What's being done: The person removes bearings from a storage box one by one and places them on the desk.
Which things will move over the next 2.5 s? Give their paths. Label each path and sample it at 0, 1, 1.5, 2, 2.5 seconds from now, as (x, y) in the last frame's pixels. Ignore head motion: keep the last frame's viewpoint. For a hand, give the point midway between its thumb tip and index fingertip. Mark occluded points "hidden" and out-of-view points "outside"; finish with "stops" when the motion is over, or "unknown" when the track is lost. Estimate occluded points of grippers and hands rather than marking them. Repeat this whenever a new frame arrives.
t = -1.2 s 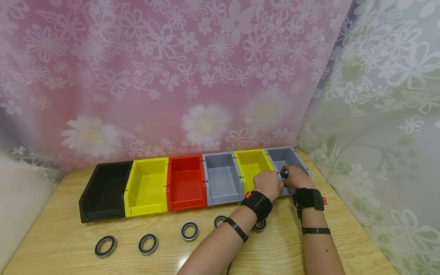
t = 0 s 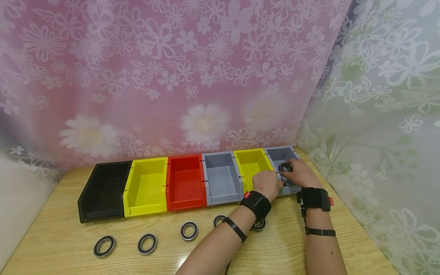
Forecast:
black and silver ball bearing: (285, 169) (293, 161) (297, 184) (297, 212) (293, 218)
right hand: (286, 169) (289, 162) (295, 188) (296, 214) (294, 219)

